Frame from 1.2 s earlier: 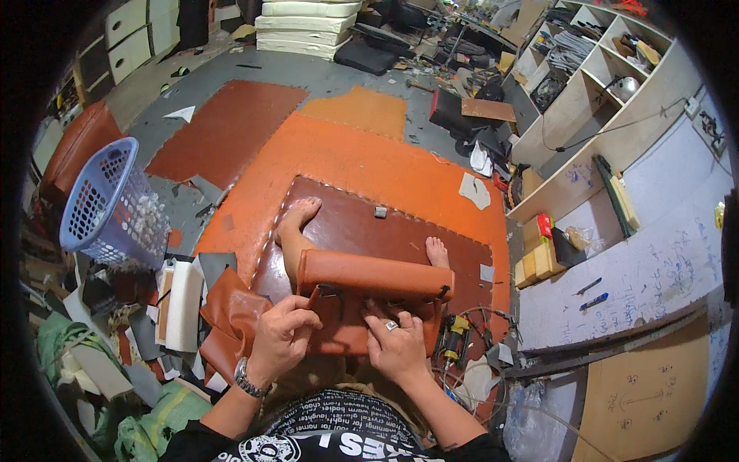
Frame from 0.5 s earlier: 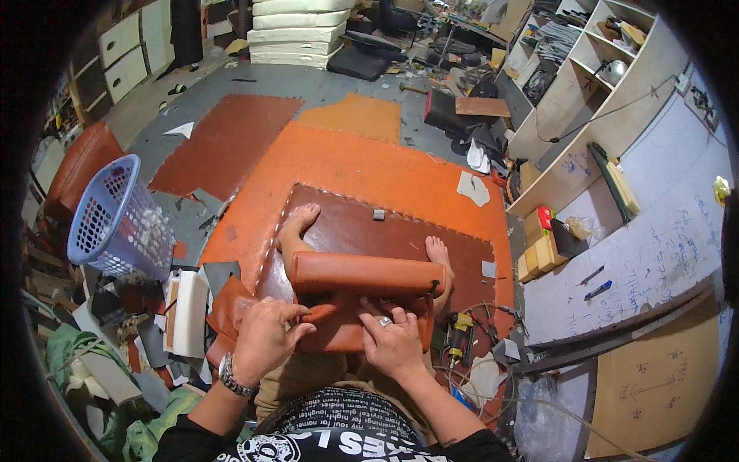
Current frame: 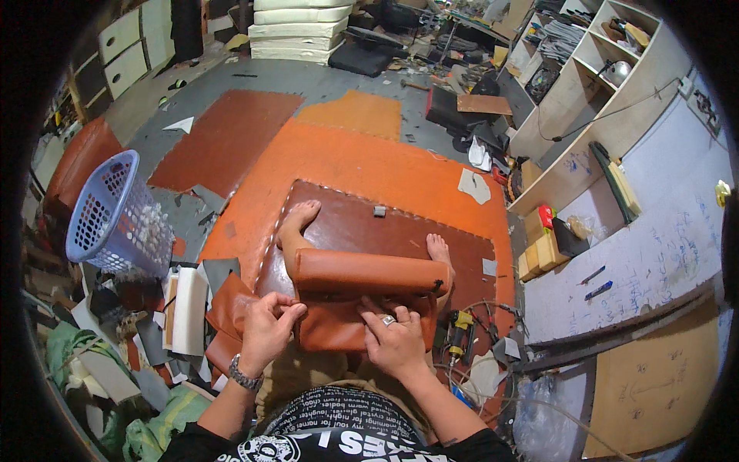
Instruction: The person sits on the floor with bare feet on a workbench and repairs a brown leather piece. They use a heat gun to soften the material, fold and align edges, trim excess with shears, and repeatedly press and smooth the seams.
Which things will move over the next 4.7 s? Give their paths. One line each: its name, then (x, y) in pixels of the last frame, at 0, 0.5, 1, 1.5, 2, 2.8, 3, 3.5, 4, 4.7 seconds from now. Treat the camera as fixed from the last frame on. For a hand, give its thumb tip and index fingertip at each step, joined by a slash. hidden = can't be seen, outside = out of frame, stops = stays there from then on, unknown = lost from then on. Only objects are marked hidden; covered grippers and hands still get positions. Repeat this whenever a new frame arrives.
brown leather upholstered piece: (367, 297) (372, 296) (373, 297) (382, 314) (394, 305) (349, 298) (342, 296) (354, 307) (346, 315) (397, 301)
left hand: (299, 305)/(298, 306) (306, 308)/(304, 300) (314, 309)/(305, 260) (340, 340)/(317, 274) (366, 311)/(352, 258) (272, 311)/(274, 314) (271, 301)/(275, 287) (282, 350)/(286, 310) (281, 325)/(284, 318) (384, 381)/(394, 318)
right hand: (369, 330)/(364, 313) (375, 332)/(367, 312) (375, 331)/(368, 313) (409, 342)/(397, 324) (418, 329)/(410, 310) (475, 343)/(474, 345) (416, 382)/(419, 380) (433, 354)/(441, 352) (425, 359)/(440, 348) (424, 356)/(428, 351)

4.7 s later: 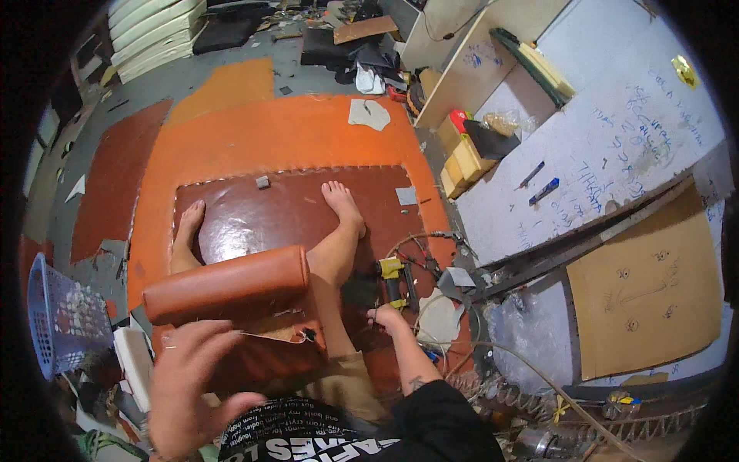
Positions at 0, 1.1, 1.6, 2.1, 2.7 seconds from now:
metal shears: (374, 314) (389, 399) (383, 390) (354, 395) (375, 386)
left hand: (259, 408)/(231, 339) (294, 396)/(301, 401) (298, 405)/(308, 416) (307, 400)/(290, 383) (296, 376)/(288, 369)
right hand: (364, 318)/(370, 309) (395, 432)/(382, 379) (391, 425)/(379, 374) (362, 434)/(346, 371) (368, 422)/(364, 369)

